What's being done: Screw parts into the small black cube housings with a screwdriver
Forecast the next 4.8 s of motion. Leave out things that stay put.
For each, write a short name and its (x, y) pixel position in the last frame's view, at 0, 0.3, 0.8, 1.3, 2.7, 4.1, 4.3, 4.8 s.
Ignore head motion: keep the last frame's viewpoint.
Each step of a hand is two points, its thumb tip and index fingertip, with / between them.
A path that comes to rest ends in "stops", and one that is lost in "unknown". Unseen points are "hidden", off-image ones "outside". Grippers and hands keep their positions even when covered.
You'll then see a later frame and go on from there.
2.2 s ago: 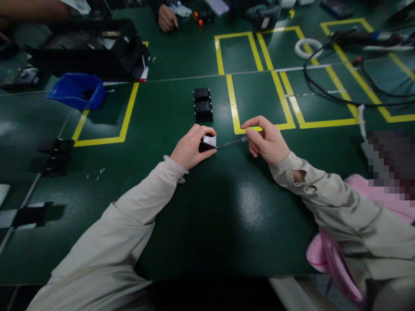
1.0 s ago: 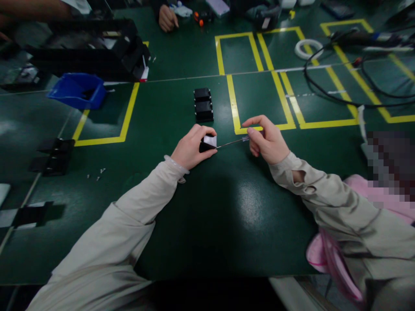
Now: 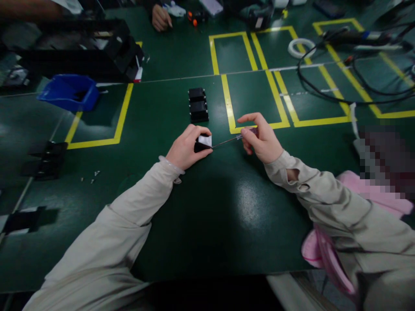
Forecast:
screwdriver with dark red handle: (239, 137) (239, 138) (238, 137) (238, 138) (238, 138) (238, 137) (237, 136) (226, 130)
right hand: (238, 130)/(240, 124) (239, 128)/(240, 129) (238, 129)/(240, 125) (238, 128)/(240, 128) (237, 129)/(240, 127) (237, 129)/(240, 126) (236, 127)/(242, 128) (218, 121)/(219, 122)

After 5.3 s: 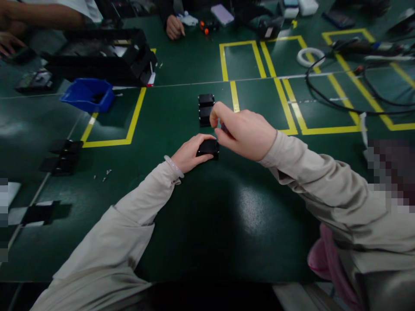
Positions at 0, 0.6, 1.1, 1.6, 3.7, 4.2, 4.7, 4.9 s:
screwdriver with dark red handle: (222, 130) (225, 134) (230, 137) (241, 135) (240, 126) (233, 123) stops
left hand: (213, 157)/(215, 139) (215, 154)/(215, 149) stops
right hand: (218, 131)/(212, 125) (221, 135)/(215, 128) (226, 139)/(221, 136) (239, 135)/(232, 130) (240, 119)/(234, 116) (231, 118)/(226, 116) stops

